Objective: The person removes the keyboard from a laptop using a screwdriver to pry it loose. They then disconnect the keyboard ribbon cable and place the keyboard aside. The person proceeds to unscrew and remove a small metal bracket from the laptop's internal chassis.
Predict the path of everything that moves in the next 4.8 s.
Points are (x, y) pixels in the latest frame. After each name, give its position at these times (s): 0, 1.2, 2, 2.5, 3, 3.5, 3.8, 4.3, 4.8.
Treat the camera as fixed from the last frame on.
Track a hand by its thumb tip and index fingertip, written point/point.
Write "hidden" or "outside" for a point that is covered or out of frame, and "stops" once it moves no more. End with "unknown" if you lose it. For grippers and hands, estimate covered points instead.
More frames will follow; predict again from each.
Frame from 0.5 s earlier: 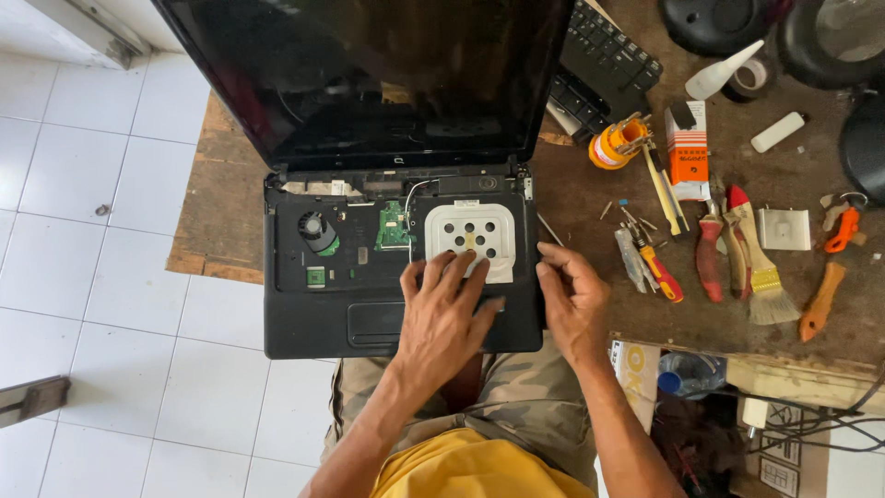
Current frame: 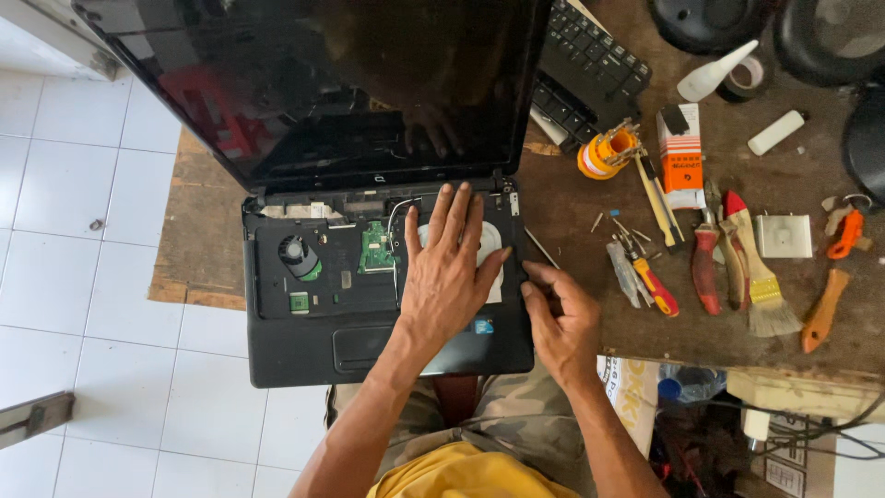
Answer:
left hand: (508, 248)/(481, 198) (416, 253)/(398, 215) (247, 230)/(239, 214) (219, 252)/(223, 225) (223, 250)/(224, 225) (225, 247)/(226, 224) (230, 243)/(227, 221) (317, 270)/(303, 236) (339, 273)/(318, 243)
right hand: (529, 284)/(526, 263) (524, 281)/(527, 259) (519, 266)/(526, 243) (519, 267)/(526, 245) (518, 266)/(526, 245) (520, 266)/(525, 244) (517, 265)/(524, 244) (515, 266)/(520, 246) (538, 278)/(540, 259)

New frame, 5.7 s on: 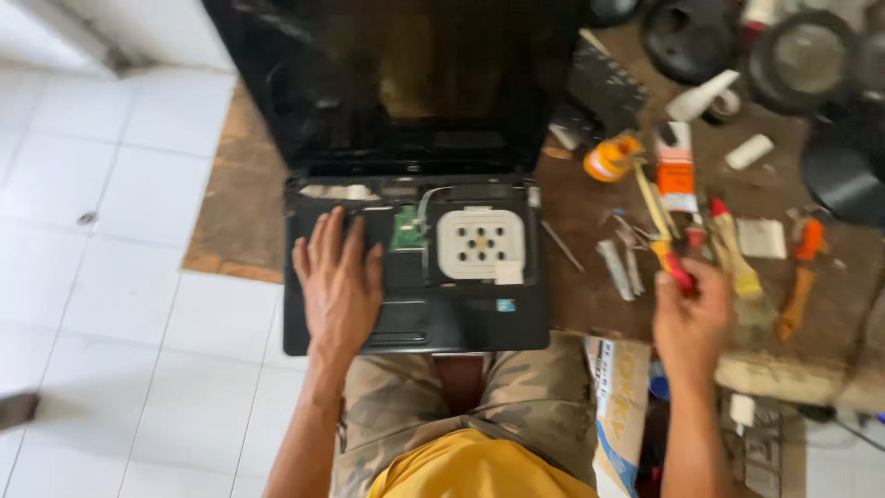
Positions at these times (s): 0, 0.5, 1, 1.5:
red and yellow screwdriver: (672, 264) (443, 201) (367, 189) (329, 191)
left hand: (376, 251)/(361, 220) (365, 248)/(354, 221) (359, 244)/(349, 220) (359, 243)/(350, 225)
right hand: (668, 274)/(683, 264) (425, 202)/(437, 172) (351, 199)/(349, 173) (315, 204)/(311, 190)

